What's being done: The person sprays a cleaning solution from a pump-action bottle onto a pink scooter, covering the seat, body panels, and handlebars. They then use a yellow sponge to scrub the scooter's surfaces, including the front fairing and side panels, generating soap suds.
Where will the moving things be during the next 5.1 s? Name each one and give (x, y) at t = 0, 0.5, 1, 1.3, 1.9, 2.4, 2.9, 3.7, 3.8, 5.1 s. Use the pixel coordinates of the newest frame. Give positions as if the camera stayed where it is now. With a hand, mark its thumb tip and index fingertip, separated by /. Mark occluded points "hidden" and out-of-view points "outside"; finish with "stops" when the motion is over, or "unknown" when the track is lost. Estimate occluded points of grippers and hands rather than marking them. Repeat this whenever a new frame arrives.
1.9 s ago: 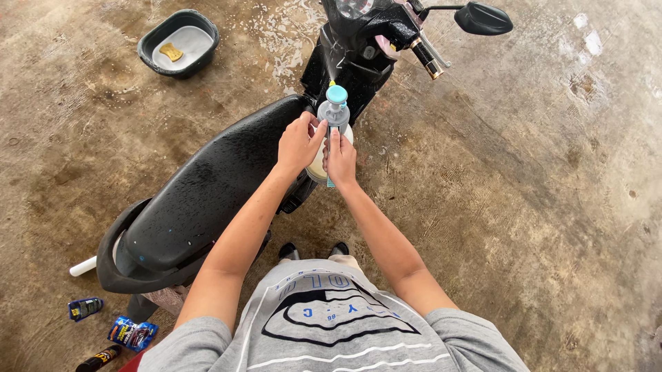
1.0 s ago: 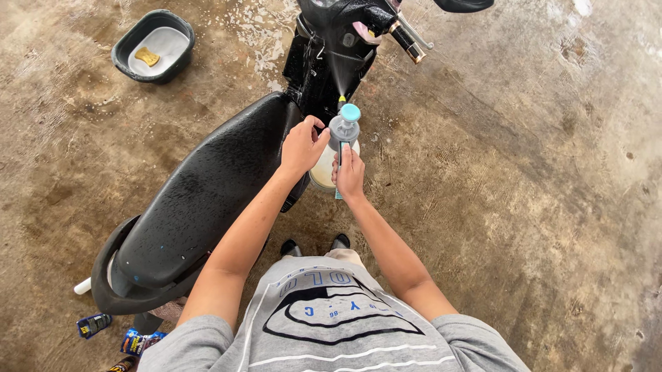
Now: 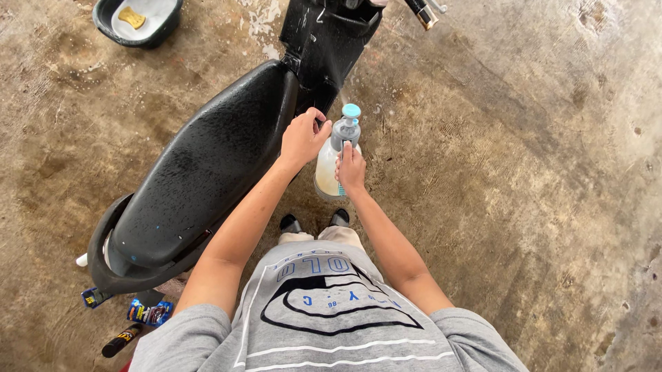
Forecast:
pump spray bottle with turquoise knob: (338, 157) (337, 157) (336, 160) (344, 153) (356, 147) (344, 134) (325, 135) (322, 146) (323, 149) (345, 174)
left hand: (330, 124)/(321, 121) (347, 130)/(331, 110) (366, 91)/(355, 91) (364, 94)/(355, 92) (351, 134)/(343, 123) (343, 114)/(334, 104) (325, 115)/(315, 106) (321, 126)/(312, 119) (322, 127)/(313, 119) (353, 144)/(344, 136)
right hand: (349, 142)/(339, 157) (340, 151)/(336, 167) (327, 163)/(330, 168) (334, 157)/(339, 161) (369, 134)/(355, 149) (352, 131)/(340, 144) (333, 125)/(323, 140) (328, 135)/(321, 150) (329, 137)/(322, 152) (361, 157)/(350, 176)

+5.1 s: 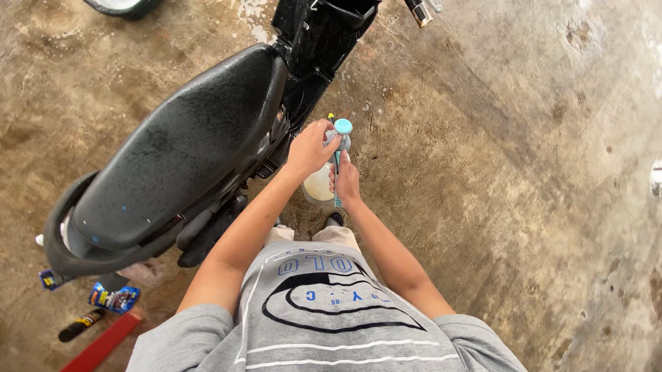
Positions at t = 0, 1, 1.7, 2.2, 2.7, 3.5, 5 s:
pump spray bottle with turquoise knob: (328, 167) (461, 174) (475, 122) (487, 74) (499, 39) (525, 24) outside
left hand: (338, 137)/(330, 128) (505, 120)/(487, 134) (503, 83)/(487, 88) (519, 32)/(505, 38) outside outside outside
right hand: (346, 151)/(333, 169) (430, 180)/(431, 182) (471, 115)/(465, 134) (480, 71)/(475, 89) (478, 41)/(479, 59) (505, 22)/(506, 38) outside

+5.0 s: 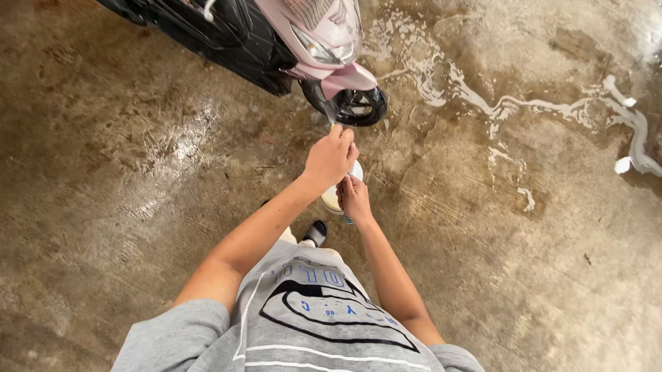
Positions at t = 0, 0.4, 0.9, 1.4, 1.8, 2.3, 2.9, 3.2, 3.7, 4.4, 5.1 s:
pump spray bottle with turquoise knob: (341, 184) (373, 195) (420, 166) (397, 55) (416, 82) (468, 16) (436, 29) (431, 1) outside outside outside
left hand: (354, 146)/(348, 141) (411, 157)/(400, 157) (446, 121)/(431, 122) outside (436, 12)/(421, 23) outside outside outside outside outside outside
right hand: (346, 173)/(339, 187) (392, 185)/(384, 198) (428, 154)/(424, 167) (407, 41)/(402, 63) (426, 57)/(432, 77) (479, 4)/(478, 23) (442, 8)/(446, 24) outside outside outside outside

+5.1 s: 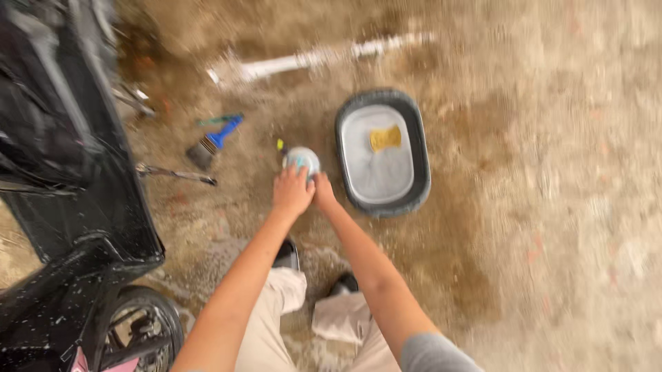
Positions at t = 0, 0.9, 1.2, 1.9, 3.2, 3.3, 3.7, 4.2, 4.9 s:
yellow sponge: (385, 137) (380, 141) (390, 142) (436, 150) outside outside outside outside outside
left hand: (313, 186)/(305, 166) (371, 156)/(369, 142) (369, 158)/(366, 150) (442, 148)/(440, 134) unknown
right hand: (301, 183)/(308, 171) (370, 155)/(378, 138) (363, 158)/(368, 152) (420, 162)/(435, 152) unknown

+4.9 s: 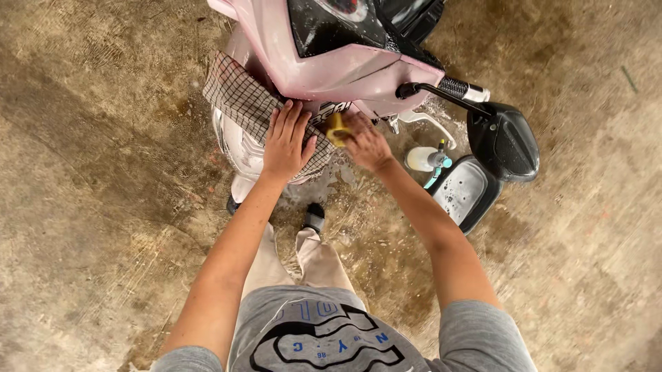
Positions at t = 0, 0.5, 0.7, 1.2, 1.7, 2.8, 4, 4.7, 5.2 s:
yellow sponge: (337, 129) (334, 119) (336, 122) (341, 129) (341, 140) (337, 156) (253, 187) (256, 182) (269, 165)
left hand: (314, 138)/(306, 115) (313, 137)/(305, 110) (314, 140)/(306, 113) (312, 136)/(306, 112) (313, 138)/(306, 114) (302, 146)/(307, 116) (258, 173)/(279, 162) (248, 163)/(267, 157) (266, 139)/(283, 126)
right hand: (341, 142)/(336, 130) (342, 124)/(336, 113) (322, 124)/(315, 120) (345, 148)/(341, 127) (346, 151)/(335, 132) (312, 162)/(333, 149) (248, 188)/(272, 184) (250, 187)/(282, 180) (262, 165)/(279, 160)

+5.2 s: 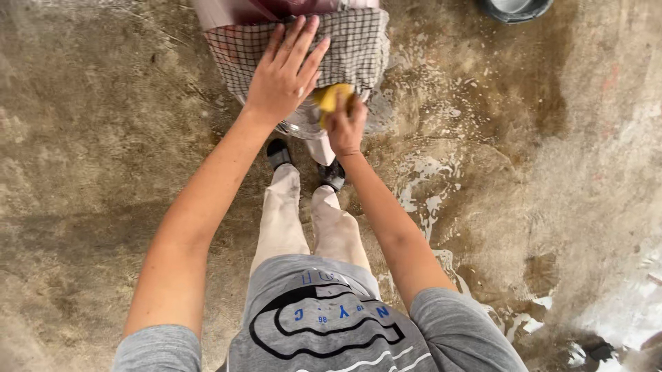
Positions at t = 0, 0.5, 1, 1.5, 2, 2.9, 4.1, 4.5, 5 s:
yellow sponge: (333, 100) (334, 105) (346, 96) (390, 92) (384, 158) (306, 101) (285, 51) (278, 38) (280, 45)
left hand: (318, 71)/(322, 39) (326, 80)/(334, 49) (327, 77)/(338, 48) (303, 76)/(353, 65) (315, 93)/(339, 81) (307, 127)/(306, 107) (279, 77)/(258, 64) (267, 71)/(254, 50) (347, 113)/(345, 97)
right hand: (327, 106)/(337, 86) (323, 106)/(335, 96) (355, 100)/(368, 75) (394, 84)/(415, 65) (385, 153)/(399, 155) (316, 116)/(318, 103) (295, 80)/(288, 59) (312, 76)/(310, 46) (374, 90)/(383, 79)

